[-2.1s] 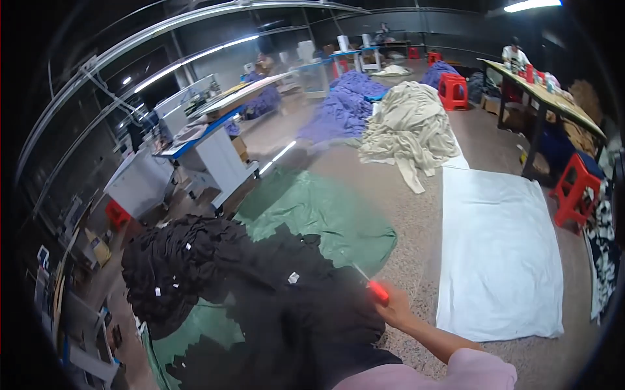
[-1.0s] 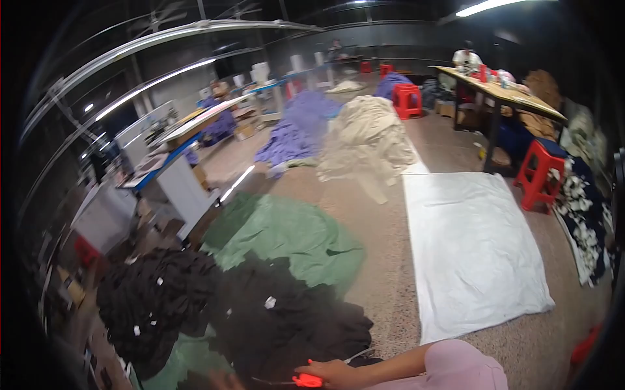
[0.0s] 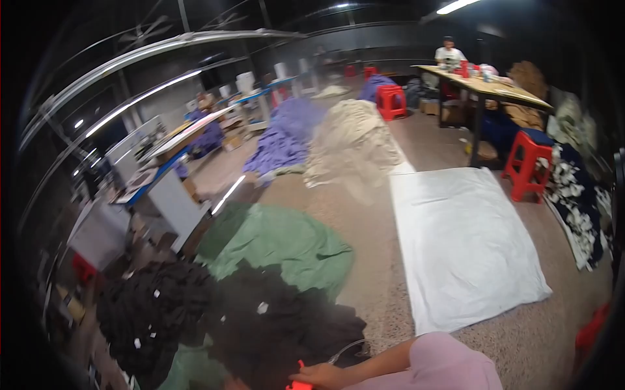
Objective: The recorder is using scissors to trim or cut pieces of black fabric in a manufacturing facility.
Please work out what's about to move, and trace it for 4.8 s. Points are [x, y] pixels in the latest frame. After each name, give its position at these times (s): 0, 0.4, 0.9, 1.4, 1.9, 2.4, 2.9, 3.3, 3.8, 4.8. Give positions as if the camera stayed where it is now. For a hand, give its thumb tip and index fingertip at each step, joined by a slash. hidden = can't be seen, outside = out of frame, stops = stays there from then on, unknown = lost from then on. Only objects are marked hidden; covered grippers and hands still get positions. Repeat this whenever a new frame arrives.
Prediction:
red-handled tool with metal tip: [300, 385] [306, 387] [309, 371] [311, 346] [289, 335] [292, 362] [339, 380] [337, 379] [324, 387] hidden
black garment: hidden outside outside outside [277, 389] outside [298, 389] [293, 385] hidden hidden
left hand: [240, 378]/[229, 373] [242, 380]/[233, 375] [244, 385]/[236, 379] outside outside outside/[270, 388] [281, 387]/[280, 384] [280, 382]/[270, 378] [280, 383]/[273, 381] [255, 389]/[252, 388]
right hand: [310, 386]/[291, 376] [314, 386]/[293, 376] [315, 369]/[301, 361] [318, 368]/[305, 334] [302, 342]/[284, 323] [309, 364]/[289, 348] [350, 384]/[333, 376] [348, 384]/[333, 376] outside/[324, 382] outside/[327, 386]

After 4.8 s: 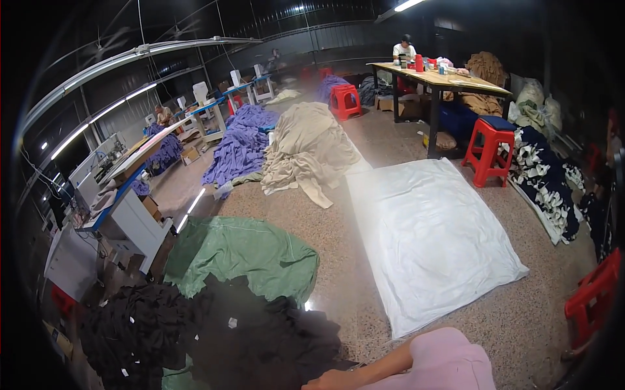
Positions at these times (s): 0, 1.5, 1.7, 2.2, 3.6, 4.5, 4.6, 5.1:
red-handled tool with metal tip: hidden hidden [281, 377] [255, 356] [236, 315] [280, 371] [290, 382] [310, 357]
left hand: outside [189, 358]/[163, 338] [183, 358]/[163, 341] outside [159, 380]/[120, 374] outside outside outside
right hand: outside outside [291, 381]/[274, 369] [268, 360]/[251, 348] [236, 324]/[237, 310] [285, 372]/[276, 364] [292, 387]/[287, 378] [312, 366]/[305, 356]

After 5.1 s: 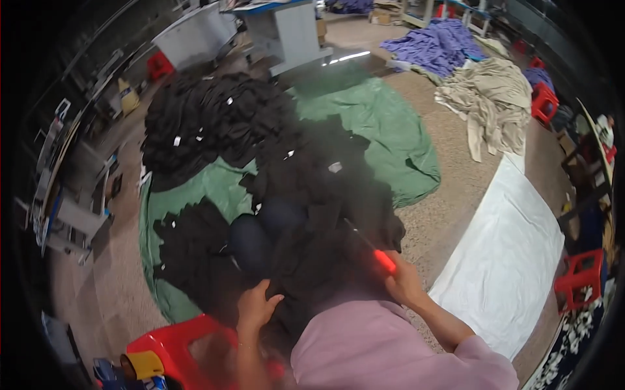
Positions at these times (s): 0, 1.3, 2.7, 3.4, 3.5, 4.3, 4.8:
red-handled tool with metal tip: [384, 261] [343, 273] [314, 235] [394, 231] [376, 229] [349, 258] [338, 247]
black garment: [308, 268] hidden hidden hidden [310, 267] [293, 282] [292, 280]
left hand: [285, 297]/[268, 282] [300, 250]/[297, 246] [267, 262]/[266, 258] [229, 260]/[235, 261] [243, 251]/[242, 250] [327, 252]/[305, 228] unknown
right hand: [377, 270]/[381, 256] [344, 284]/[350, 273] [320, 258]/[308, 227] [376, 255]/[372, 224] [366, 248]/[364, 218] [350, 270]/[344, 241] [343, 256]/[357, 245]

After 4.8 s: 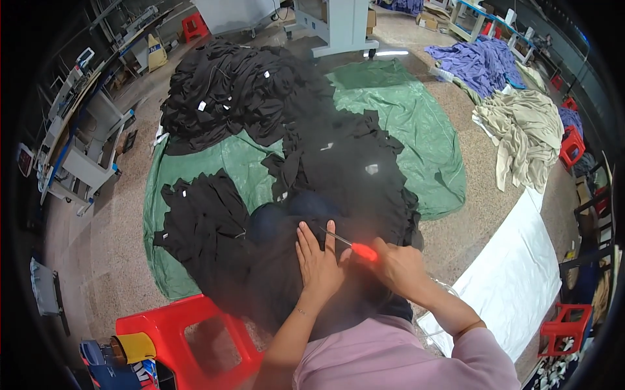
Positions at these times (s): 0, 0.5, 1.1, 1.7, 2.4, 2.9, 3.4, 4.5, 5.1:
red-handled tool with metal tip: [363, 252] [372, 253] [393, 256] [431, 245] [420, 240] [401, 231] [397, 241] [376, 247] [377, 251]
black garment: [304, 275] [304, 274] [308, 270] [313, 266] [205, 240] [151, 188] [173, 208] hidden [219, 262]
right hand: [366, 261]/[382, 253] [371, 263]/[389, 254] [386, 264]/[404, 258] [418, 248]/[425, 248] [410, 243]/[413, 244] [392, 232]/[396, 233] [387, 243]/[399, 242] [372, 253]/[378, 248] [374, 263]/[378, 242]

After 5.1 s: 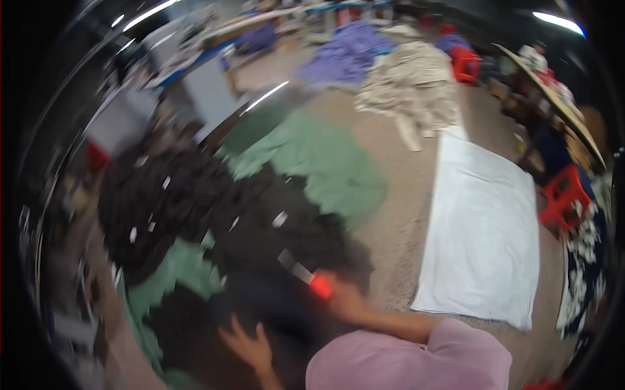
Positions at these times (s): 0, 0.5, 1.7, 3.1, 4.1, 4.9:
red-handled tool with metal tip: [320, 286] [305, 269] [260, 328] hidden [268, 312] [353, 233]
left hand: [256, 329]/[229, 319] [263, 346]/[237, 338] [290, 359]/[265, 371] [288, 368]/[299, 371] [285, 369]/[298, 378] [314, 312]/[327, 306]
right hand: [325, 296]/[315, 278] [302, 279]/[304, 256] [280, 335]/[264, 327] unknown

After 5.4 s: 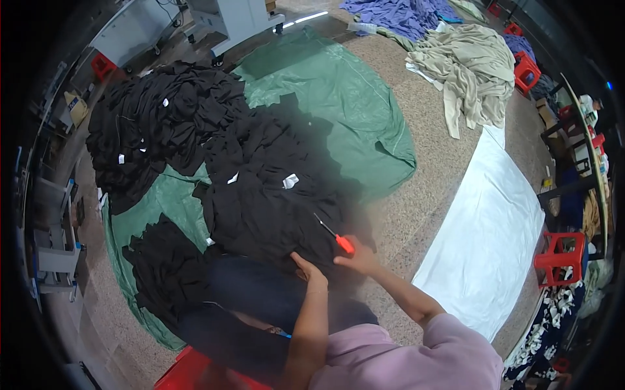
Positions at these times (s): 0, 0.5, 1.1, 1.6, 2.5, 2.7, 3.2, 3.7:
red-handled tool with metal tip: [344, 244] [325, 234] [61, 289] [283, 271] [345, 221] [342, 199] outside hidden
bundle of black garments: [278, 219] [273, 225] [170, 254] [244, 318] [270, 297] [238, 309] stops
black garment: hidden hidden hidden hidden [257, 300] [265, 286] [212, 309] [43, 283]
left hand: [288, 248]/[296, 267] [302, 241]/[314, 235] [108, 287]/[105, 258] [299, 309]/[309, 287] [221, 352]/[211, 347] [243, 345]/[202, 335] [203, 344]/[173, 321] unknown
right hand: [335, 260]/[345, 238] [324, 258]/[328, 223] [92, 282]/[65, 254] [316, 290]/[265, 254] [337, 243]/[324, 204] [340, 222]/[326, 183] [244, 50]/outside unknown

